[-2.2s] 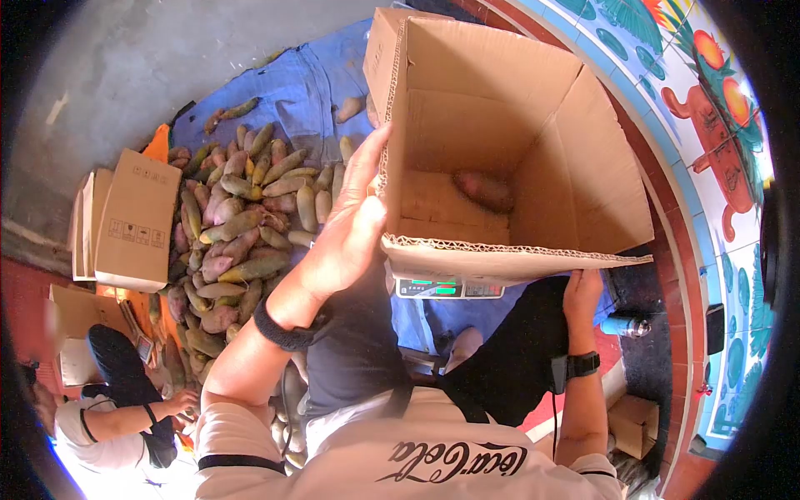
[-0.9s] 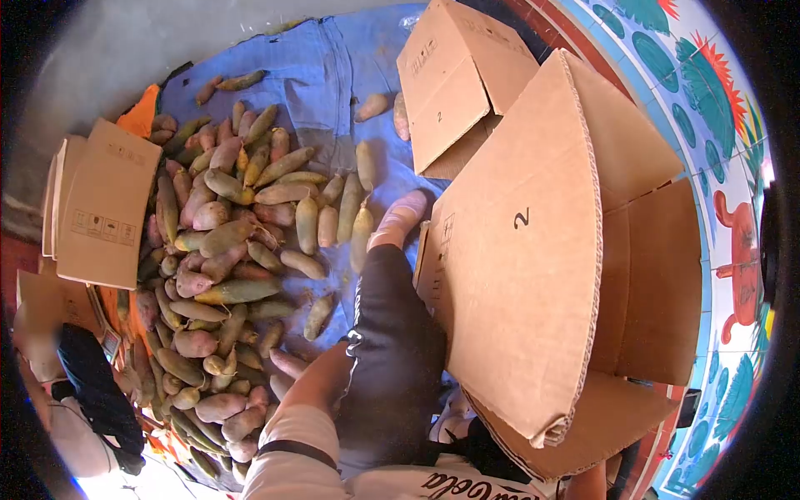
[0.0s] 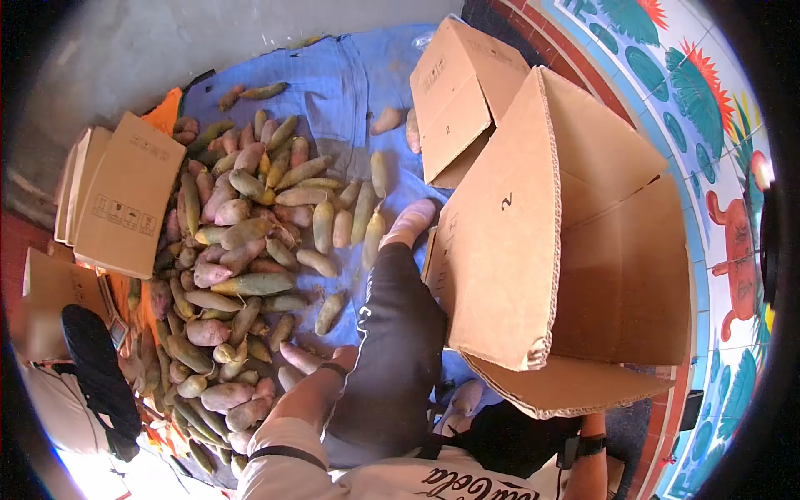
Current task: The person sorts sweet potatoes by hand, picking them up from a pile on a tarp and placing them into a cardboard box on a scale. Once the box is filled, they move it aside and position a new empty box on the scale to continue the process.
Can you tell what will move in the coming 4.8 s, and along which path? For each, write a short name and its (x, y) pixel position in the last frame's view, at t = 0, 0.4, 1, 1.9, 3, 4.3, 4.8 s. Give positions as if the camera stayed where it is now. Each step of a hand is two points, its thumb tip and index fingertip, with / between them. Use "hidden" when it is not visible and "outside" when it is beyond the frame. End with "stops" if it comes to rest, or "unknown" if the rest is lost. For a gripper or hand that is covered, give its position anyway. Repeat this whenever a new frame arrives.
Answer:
long pink sweet potato: (301, 359) (299, 363) (436, 378) (611, 499) hidden hidden hidden
left hand: (353, 356)/(354, 354) (334, 369)/(328, 354) (425, 423)/(353, 334) (574, 376)/(578, 334) (291, 325)/(282, 303) (259, 406)/(248, 394) (260, 413)/(255, 402)
right hand: (604, 375)/(606, 369) (606, 357)/(607, 350) (600, 355)/(608, 340) (599, 356)/(609, 338) (601, 352)/(605, 338) (609, 347)/(606, 345) (607, 349)/(606, 342)

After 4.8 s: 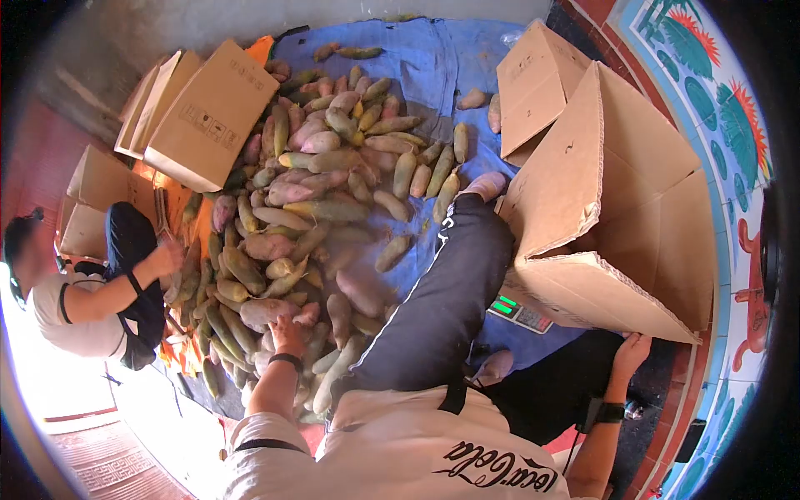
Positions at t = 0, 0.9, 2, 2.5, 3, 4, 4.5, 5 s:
small yellowish sweet potato: (281, 267) (281, 267) (281, 273) (319, 257) (427, 122) hidden hidden hidden
left hand: (297, 336)/(296, 324) (298, 294)/(289, 290) (302, 294)/(293, 293) (311, 253)/(315, 254) (366, 147)/(397, 178) (535, 255)/(560, 216) (327, 302)/(325, 294) (307, 360)/(298, 345)

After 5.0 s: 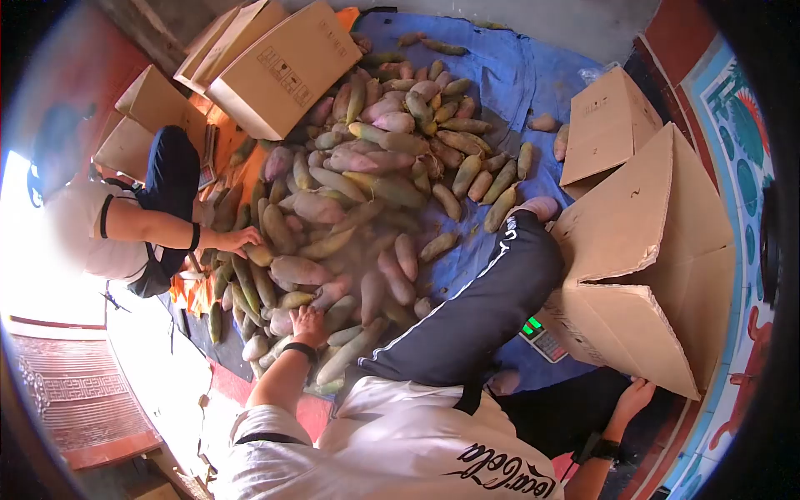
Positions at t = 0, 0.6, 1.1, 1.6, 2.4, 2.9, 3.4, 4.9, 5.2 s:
plump pink sweet potato: (300, 270) (300, 270) (300, 270) (300, 270) (305, 273) (308, 285) (356, 272) hidden hidden
left hand: (326, 329)/(321, 312) (336, 310)/(328, 300) (371, 319)/(366, 315) (362, 289)/(358, 289) (300, 276)/(280, 255) (301, 309)/(283, 279) (425, 245)/(420, 234) (678, 278)/(688, 247) (567, 231)/(569, 204)

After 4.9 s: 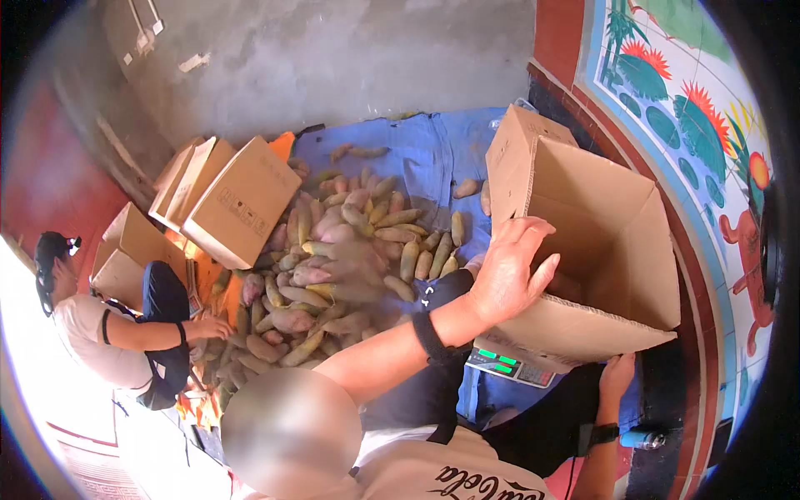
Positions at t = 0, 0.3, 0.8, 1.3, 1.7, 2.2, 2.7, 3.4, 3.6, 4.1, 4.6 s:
long purplish sweet potato: (369, 361) (369, 361) (369, 361) (369, 361) (369, 361) (369, 361) (369, 361) (372, 372) (375, 373) (380, 348) (471, 229)
left hand: (552, 260)/(550, 231) (450, 273)/(444, 253) (327, 363)/(322, 359) (326, 358)/(315, 344) (332, 347)/(321, 328) (339, 351)/(330, 340) (366, 359)/(365, 346) (362, 379)/(349, 364) (362, 384)/(354, 372) (375, 365)/(362, 361) (450, 286)/(424, 252)

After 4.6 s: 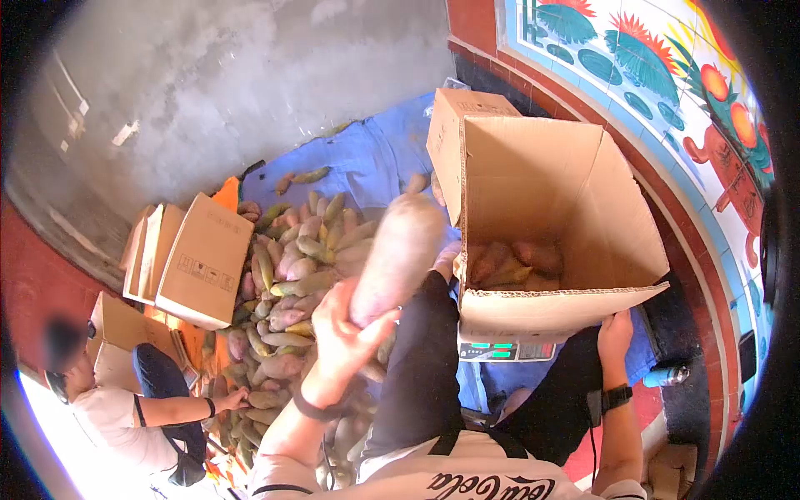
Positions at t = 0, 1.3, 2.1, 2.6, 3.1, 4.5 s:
left hand: (400, 314)/(365, 285) (398, 304)/(382, 283) (354, 412)/(343, 409) (360, 419)/(353, 420) (353, 425)/(351, 421) (327, 395)/(313, 388)

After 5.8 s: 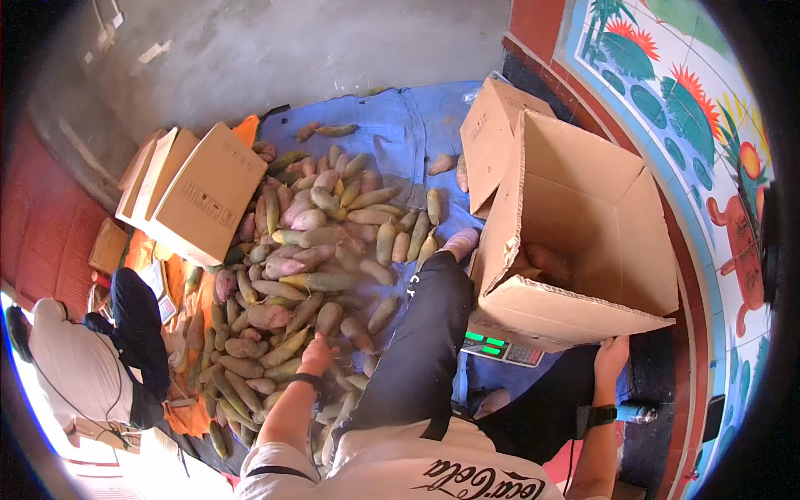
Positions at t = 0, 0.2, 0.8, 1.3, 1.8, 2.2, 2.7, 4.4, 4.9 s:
left hand: (337, 348)/(320, 338) (339, 352)/(321, 339) (337, 358)/(317, 346) (338, 359)/(318, 348) (342, 359)/(321, 343) (343, 358)/(321, 342) (338, 357)/(324, 343) (338, 392)/(336, 384) (354, 404)/(350, 395)

